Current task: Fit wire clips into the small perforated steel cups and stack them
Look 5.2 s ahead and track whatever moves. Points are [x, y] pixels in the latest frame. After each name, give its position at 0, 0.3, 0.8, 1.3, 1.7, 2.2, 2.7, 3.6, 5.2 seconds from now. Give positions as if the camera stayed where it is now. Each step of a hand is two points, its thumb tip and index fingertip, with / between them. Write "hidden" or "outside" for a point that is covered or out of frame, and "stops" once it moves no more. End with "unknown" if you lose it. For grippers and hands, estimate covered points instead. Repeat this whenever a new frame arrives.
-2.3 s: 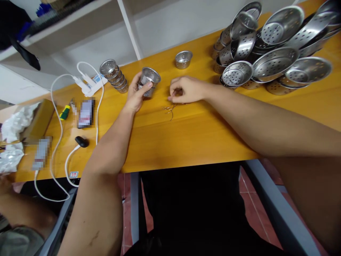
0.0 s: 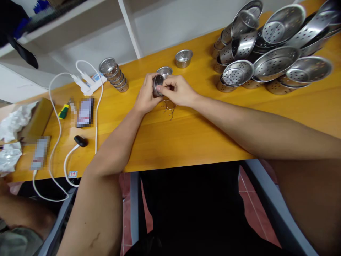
small perforated steel cup: [158, 85] [157, 83] [142, 78] [151, 79] [155, 81] [157, 83] [152, 76] stops
small perforated steel cup: [165, 72] [165, 72] [163, 75] [156, 89] [158, 92] [159, 93] [156, 85] stops
small perforated steel cup: [183, 58] [183, 58] [183, 58] [183, 58] [183, 58] [183, 58] [183, 59] [160, 83] [138, 73]
left hand: [167, 98]/[160, 77] [166, 96]/[157, 75] [150, 83]/[137, 73] [152, 85]/[144, 72] [156, 93]/[149, 74] [157, 96]/[153, 77] [153, 90]/[143, 72] [165, 94]/[160, 68] [143, 78]/[134, 66]
right hand: [152, 87]/[167, 94] [155, 82]/[167, 91] [161, 90]/[160, 83] [157, 97]/[155, 74] [159, 90]/[154, 77] [160, 88]/[158, 84] [175, 68]/[179, 52] [153, 95]/[155, 94] [161, 92]/[162, 86]

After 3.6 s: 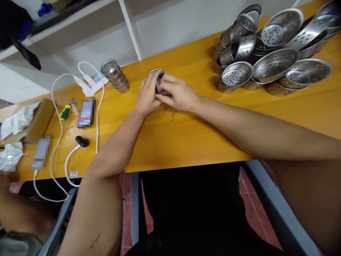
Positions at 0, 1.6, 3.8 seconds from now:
small perforated steel cup: [161, 84] [139, 75] [148, 73]
left hand: [166, 95]/[161, 69] [144, 80]/[136, 67] [150, 85]/[136, 66]
right hand: [154, 96]/[156, 95] [161, 93]/[163, 87] unknown

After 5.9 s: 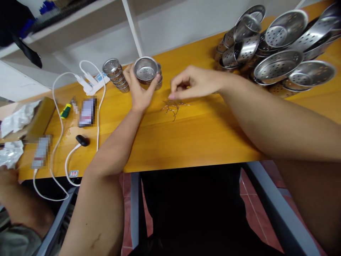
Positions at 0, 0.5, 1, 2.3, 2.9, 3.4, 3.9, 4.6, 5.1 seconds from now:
small perforated steel cup: [159, 70] [159, 70] [159, 70] [159, 70] [159, 70] [152, 77] stops
small perforated steel cup: [145, 71] [143, 67] [149, 69] [153, 70] [152, 71] [150, 69] [149, 65] stops
small perforated steel cup: [216, 84] [216, 84] [216, 84] [216, 84] [216, 84] hidden hidden [159, 78] [160, 79]
left hand: [156, 79]/[138, 62] [145, 73]/[140, 64] [152, 78]/[144, 65] [150, 77]/[150, 69] [151, 77]/[149, 70] [157, 84]/[144, 64] [156, 80]/[141, 61] [166, 92]/[158, 66] [167, 90]/[161, 66]
right hand: [166, 101]/[177, 98] [159, 96]/[157, 74] [158, 96]/[153, 68] [159, 98]/[151, 72] [158, 98]/[152, 71] [173, 83]/[171, 71] [198, 84]/[196, 77] [164, 92]/[156, 90] [158, 92]/[164, 89]

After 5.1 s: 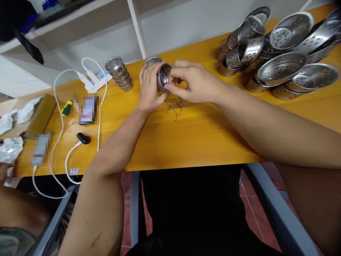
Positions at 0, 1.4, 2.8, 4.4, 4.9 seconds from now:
small perforated steel cup: [164, 77] [153, 60] [134, 57] stops
small perforated steel cup: [234, 58] [234, 58] [234, 58] [226, 59] [190, 73]
small perforated steel cup: [226, 70] [226, 70] [226, 70] [221, 71] [189, 82]
left hand: [170, 89]/[165, 64] [155, 70]/[150, 50] [157, 77]/[138, 54] [164, 96]/[162, 89] [164, 95]/[163, 87]
right hand: [162, 91]/[168, 88] [161, 92]/[158, 59] [162, 95]/[159, 71] [228, 59]/[229, 48] [194, 75]/[188, 71]

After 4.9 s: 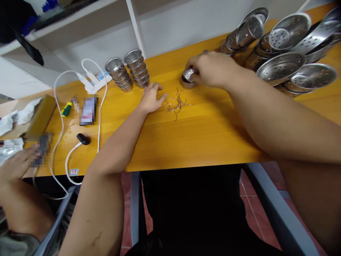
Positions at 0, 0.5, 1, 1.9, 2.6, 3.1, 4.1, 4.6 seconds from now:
small perforated steel cup: hidden hidden hidden [200, 50] [170, 90] [165, 92] [160, 86] [162, 75]
small perforated steel cup: [189, 74] [165, 86] [168, 78] [204, 72] [204, 72] [204, 72] [204, 72] [201, 74]
small perforated steel cup: [188, 82] [177, 85] [164, 88] [195, 80] stops
left hand: [164, 96]/[162, 88] [173, 93]/[168, 73] [176, 92]/[169, 73] [174, 94]/[172, 76] [178, 101]/[171, 78] [171, 101]/[171, 83] [168, 95]/[156, 79] [158, 90]/[158, 86]
right hand: [193, 76]/[187, 72] [167, 87]/[160, 76] [168, 88]/[170, 86] [193, 65]/[195, 69] [170, 84]/[167, 80] [162, 92]/[173, 93] [168, 104]/[175, 101] [201, 65]/[199, 66]

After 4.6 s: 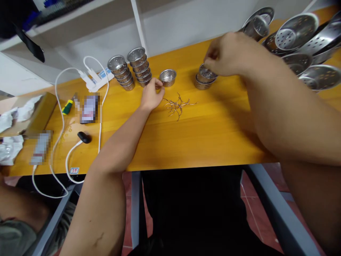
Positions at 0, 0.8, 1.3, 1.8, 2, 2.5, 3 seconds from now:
small perforated steel cup: [168, 78] [168, 78] [168, 78] [168, 78] [168, 78] [170, 76] [168, 90]
small perforated steel cup: [208, 73] [173, 82] [172, 86] [172, 85] [164, 78] [158, 73] [163, 77]
left hand: [161, 89]/[161, 85] [181, 96]/[176, 69] [179, 98]/[176, 78] [178, 95]/[172, 75] [172, 90]/[160, 68] [161, 81]/[152, 65] [165, 85]/[157, 69]
right hand: [206, 64]/[204, 65] [169, 96]/[174, 93] [169, 97]/[180, 93] [170, 82]/[185, 85] [175, 101]/[185, 97] [170, 91]/[168, 81] [169, 92]/[165, 83]

